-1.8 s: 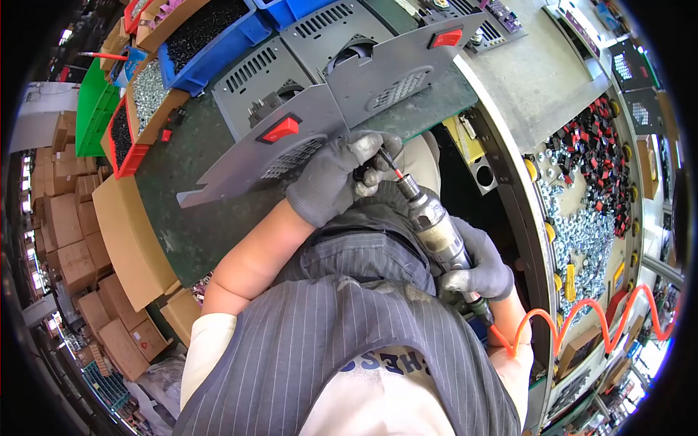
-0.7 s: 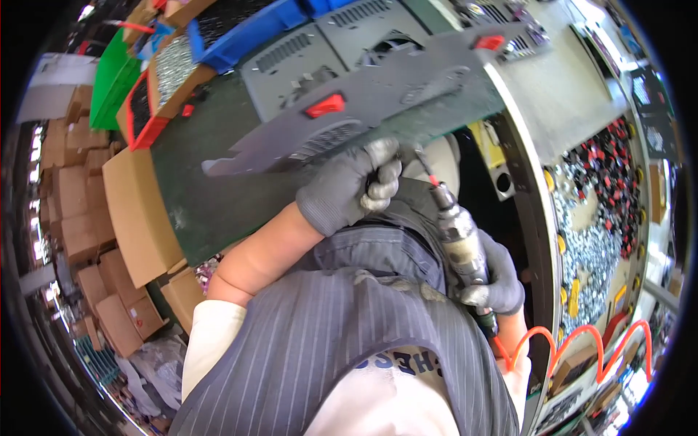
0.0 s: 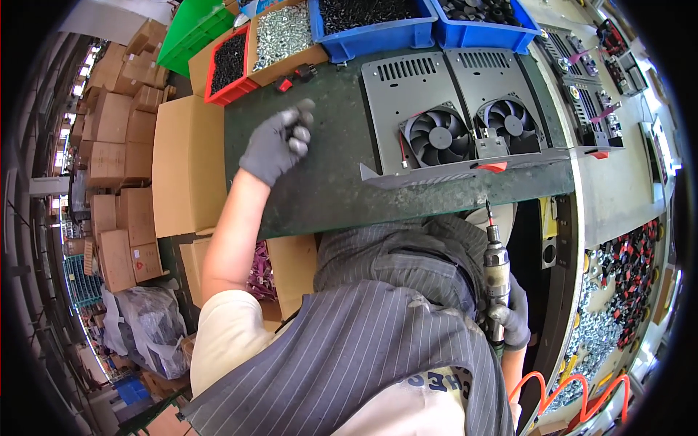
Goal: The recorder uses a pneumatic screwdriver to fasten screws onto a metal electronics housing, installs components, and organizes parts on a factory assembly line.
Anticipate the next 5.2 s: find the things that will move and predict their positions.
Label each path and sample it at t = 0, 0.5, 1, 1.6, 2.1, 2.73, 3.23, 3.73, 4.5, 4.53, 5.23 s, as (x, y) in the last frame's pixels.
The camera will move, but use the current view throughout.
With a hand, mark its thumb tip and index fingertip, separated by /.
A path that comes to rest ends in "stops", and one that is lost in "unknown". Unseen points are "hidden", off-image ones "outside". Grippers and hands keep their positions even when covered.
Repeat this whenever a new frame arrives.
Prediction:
silver pneumatic screwdriver: (497, 277) (496, 286) (514, 302) (506, 300) (501, 296) (556, 272) (570, 251) (571, 263) (577, 283) (577, 283) (574, 273)
black cooling fan: (508, 121) (508, 121) (508, 121) (508, 121) (508, 121) (508, 121) (508, 121) (520, 114) (530, 143) (529, 143) (533, 147)
left hand: (292, 113)/(309, 104) (425, 220)/(446, 219) (494, 198)/(512, 207) (483, 188)/(499, 195) (488, 191)/(504, 199) (425, 223)/(438, 233) (433, 98)/(417, 110) (510, 117)/(497, 102) (552, 156)/(536, 159) (552, 154)/(536, 159) (555, 162)/(540, 166)
right hand: (496, 312)/(491, 271) (497, 329)/(488, 278) (508, 350)/(505, 292) (504, 347)/(498, 292) (502, 341)/(494, 288) (547, 315)/(548, 265) (566, 291)/(559, 248) (573, 297)/(560, 259) (579, 310)/(563, 276) (578, 311)/(564, 276) (568, 300)/(563, 263)

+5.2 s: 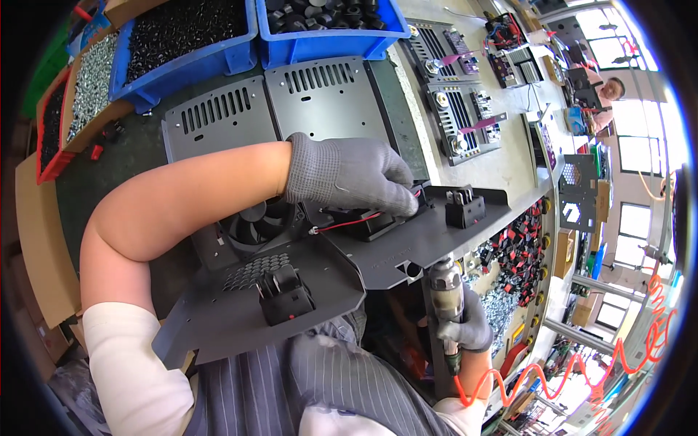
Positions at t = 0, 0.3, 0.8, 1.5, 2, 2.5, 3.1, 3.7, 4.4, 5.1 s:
silver pneumatic screwdriver: (447, 301) (443, 290) (431, 322) (407, 329) (420, 328) (375, 313) (373, 307) (387, 330) (397, 322) (397, 336)
gray metal housing with red switch: (387, 234) (387, 234) (387, 234) (387, 234) (387, 196) (364, 170) (385, 191) (365, 176) (440, 242) (440, 242)
black cooling fan: (376, 218) (391, 213) (391, 213) hidden hidden hidden hidden hidden hidden hidden
left hand: (410, 210)/(391, 208) (383, 168)/(380, 173) (380, 127)/(387, 134) (444, 209)/(413, 207) (344, 180)/(342, 164) (290, 192)/(303, 154) (262, 249)/(275, 201) (295, 100)/(313, 95) (451, 172)/(398, 184) (454, 234)/(417, 199)
right hand: (444, 334)/(433, 287) (435, 333)/(433, 282) (433, 381)/(407, 304) (403, 389)/(381, 309) (422, 379)/(397, 317) (379, 364)/(360, 304) (373, 359)/(359, 300) (387, 376)/(375, 318) (391, 384)/(377, 307) (407, 396)/(372, 327)

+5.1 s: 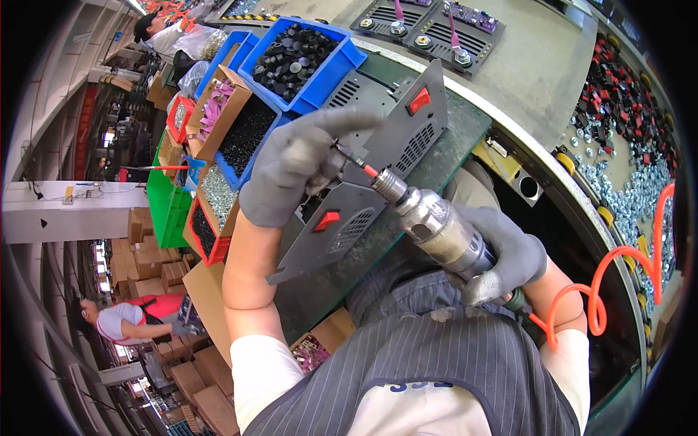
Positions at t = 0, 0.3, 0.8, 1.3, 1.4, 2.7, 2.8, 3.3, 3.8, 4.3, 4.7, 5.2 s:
silver pneumatic screwdriver: (447, 238) (484, 252) (463, 234) (463, 233) (457, 225) (454, 215) (450, 211) (445, 216) (509, 210) (495, 195) (496, 183) (482, 234)
gray metal housing with red switch: (404, 133) (401, 136) (401, 136) (409, 134) (403, 136) (397, 145) (397, 145) (397, 145) (397, 145) (399, 141) stops
left hand: (329, 125)/(366, 123) (363, 149)/(367, 135) (369, 176)/(378, 160) (395, 187)/(412, 172) (395, 185)/(412, 168) (294, 97)/(346, 113) (293, 87)/(346, 106) (319, 110)/(364, 125) (390, 116)/(395, 118) (403, 146)/(417, 135) (397, 135)/(403, 135) (304, 242)/(313, 243)
right hand: (476, 307)/(435, 243) (493, 305)/(470, 252) (468, 270)/(458, 240) (467, 265)/(457, 233) (465, 258)/(451, 224) (467, 285)/(444, 198) (459, 283)/(435, 196) (471, 288)/(430, 214) (517, 257)/(505, 212) (500, 230)/(493, 199) (502, 220)/(495, 194) (484, 266)/(477, 229)

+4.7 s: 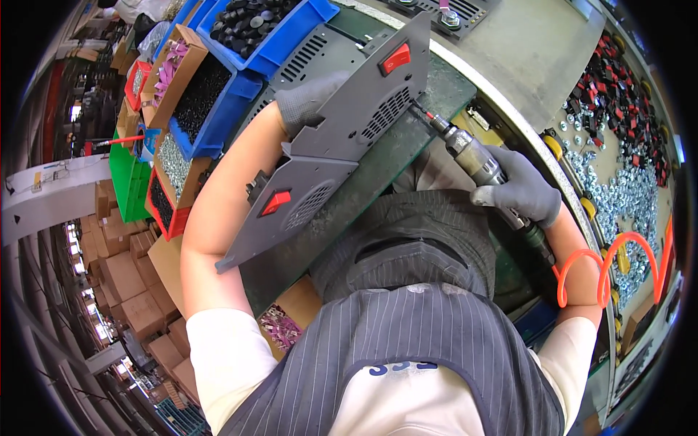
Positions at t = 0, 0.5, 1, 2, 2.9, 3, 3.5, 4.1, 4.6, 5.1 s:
silver pneumatic screwdriver: (476, 159) (455, 210) (452, 220) (416, 287) (444, 242) (445, 232) (446, 230) (457, 248) (463, 246) (450, 240)
gray metal housing with red switch: (292, 198) (298, 191) (314, 168) (286, 208) stops
black cooling fan: (284, 154) (285, 149) (290, 145) (268, 184) (268, 184) (268, 184) (279, 173) (303, 185) (297, 199) (298, 199)
left hand: (367, 97)/(373, 97) (262, 213)/(272, 213) (283, 227)/(295, 218) (327, 226)/(352, 218) (318, 240)/(322, 238) (289, 213)/(287, 208) (290, 159)/(279, 157) (324, 192)/(327, 187) (317, 189)/(322, 193) (259, 184)/(282, 171)
right hand: (479, 201)/(473, 170) (456, 245)/(449, 203) (454, 254)/(449, 213) (417, 335)/(412, 272) (446, 297)/(440, 228) (446, 292)/(442, 224) (444, 285)/(445, 221) (452, 306)/(456, 244) (457, 301)/(460, 242) (445, 295)/(445, 230)

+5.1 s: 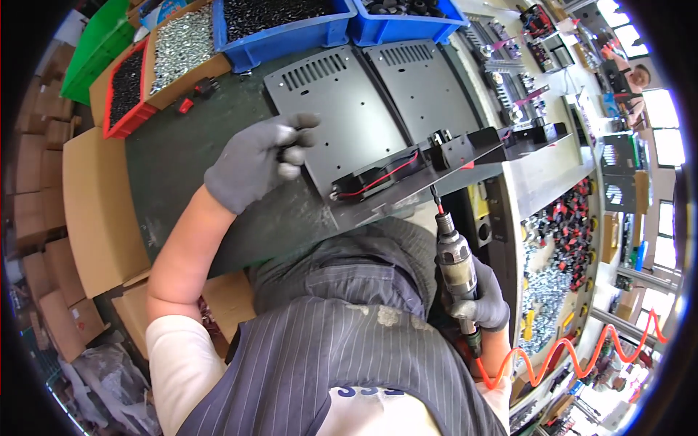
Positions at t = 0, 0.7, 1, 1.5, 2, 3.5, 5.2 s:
silver pneumatic screwdriver: (458, 270) (386, 294) (391, 297) (398, 290) (389, 273) (393, 266) (400, 297)
gray metal housing with red switch: (382, 191) (382, 191) (382, 191) (382, 191) (393, 164) (386, 176) (386, 176)
left hand: (301, 131)/(324, 134) (318, 212)/(315, 246) (328, 218)/(321, 238) (324, 238)/(309, 221) (336, 199)/(330, 184) (289, 174)/(300, 145) (346, 208)/(363, 220)
right hand: (454, 314)/(443, 261) (391, 342)/(376, 289) (393, 339)/(381, 292) (401, 329)/(385, 287) (390, 311)/(381, 266) (397, 301)/(382, 261) (409, 338)/(389, 288)

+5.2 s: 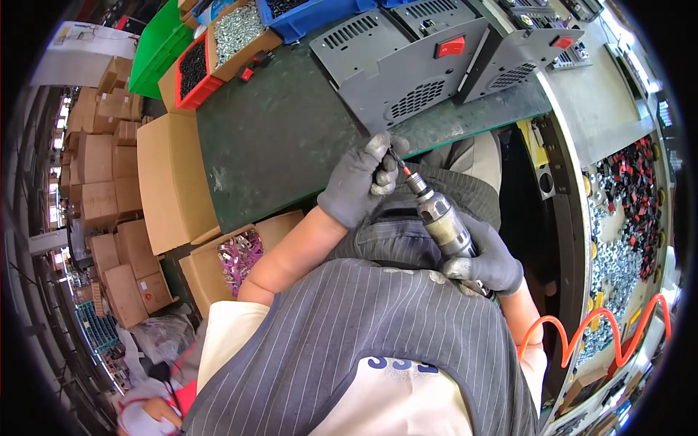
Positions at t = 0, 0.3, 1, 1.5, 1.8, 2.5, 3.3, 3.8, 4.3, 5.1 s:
silver pneumatic screwdriver: (445, 229) (452, 226) (444, 206) (449, 220) (445, 219) (452, 233) (465, 222) (474, 188) (474, 184) (471, 193)
gray metal housing with red switch: (406, 82) (406, 82) (407, 78) (406, 81) (403, 75) (403, 75) (403, 75) (400, 81) (385, 103) (375, 130)
left hand: (385, 134)/(405, 148) (389, 157)/(398, 167) (359, 80)/(376, 84) (319, 104)/(332, 92) (347, 145)/(367, 143) (384, 138)/(405, 137) (389, 172)/(398, 168) (403, 53)/(410, 62) (411, 85)/(422, 86) outside
right hand: (450, 273)/(437, 224) (453, 275)/(439, 222) (443, 255)/(438, 207) (447, 267)/(438, 210) (442, 263)/(434, 217) (454, 280)/(443, 221) (468, 265)/(456, 224) (472, 220)/(465, 187) (474, 219)/(465, 186) (467, 231)/(464, 192)

